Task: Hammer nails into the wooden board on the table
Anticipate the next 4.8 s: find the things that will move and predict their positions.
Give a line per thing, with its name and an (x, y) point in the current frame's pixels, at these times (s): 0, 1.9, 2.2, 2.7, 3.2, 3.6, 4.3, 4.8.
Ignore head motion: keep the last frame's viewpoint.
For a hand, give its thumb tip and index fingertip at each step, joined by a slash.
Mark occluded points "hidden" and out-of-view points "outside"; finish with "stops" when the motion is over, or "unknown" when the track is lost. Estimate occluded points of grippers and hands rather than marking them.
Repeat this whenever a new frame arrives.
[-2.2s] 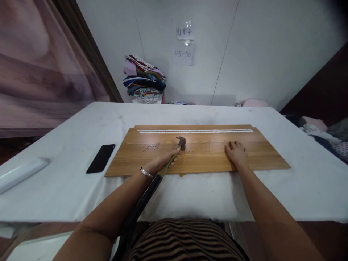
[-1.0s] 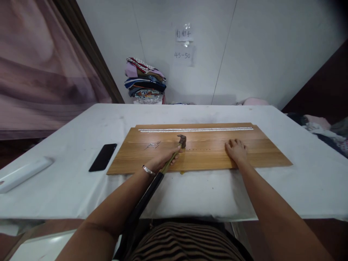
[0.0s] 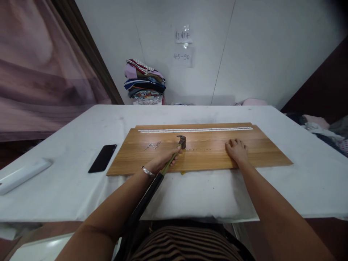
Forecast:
claw hammer with yellow and black handle: (159, 177) (214, 168) (223, 163) (218, 170) (216, 171) stops
left hand: (182, 145)/(181, 153) (188, 140)/(190, 148) (175, 146)/(176, 147) stops
right hand: (228, 143)/(228, 143) (197, 140)/(197, 145) (198, 142)/(198, 146) (194, 151)/(191, 151) stops

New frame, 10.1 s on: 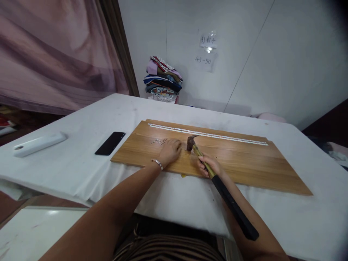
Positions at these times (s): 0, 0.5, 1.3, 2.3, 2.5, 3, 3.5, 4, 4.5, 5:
left hand: (181, 147)/(182, 147) (181, 147)/(182, 147) (181, 147)/(182, 147) (178, 146)/(179, 150) (177, 145)/(178, 149) (169, 140)/(172, 141) (163, 140)/(162, 142) (164, 140)/(163, 143) (170, 143)/(169, 144) (172, 144)/(172, 147)

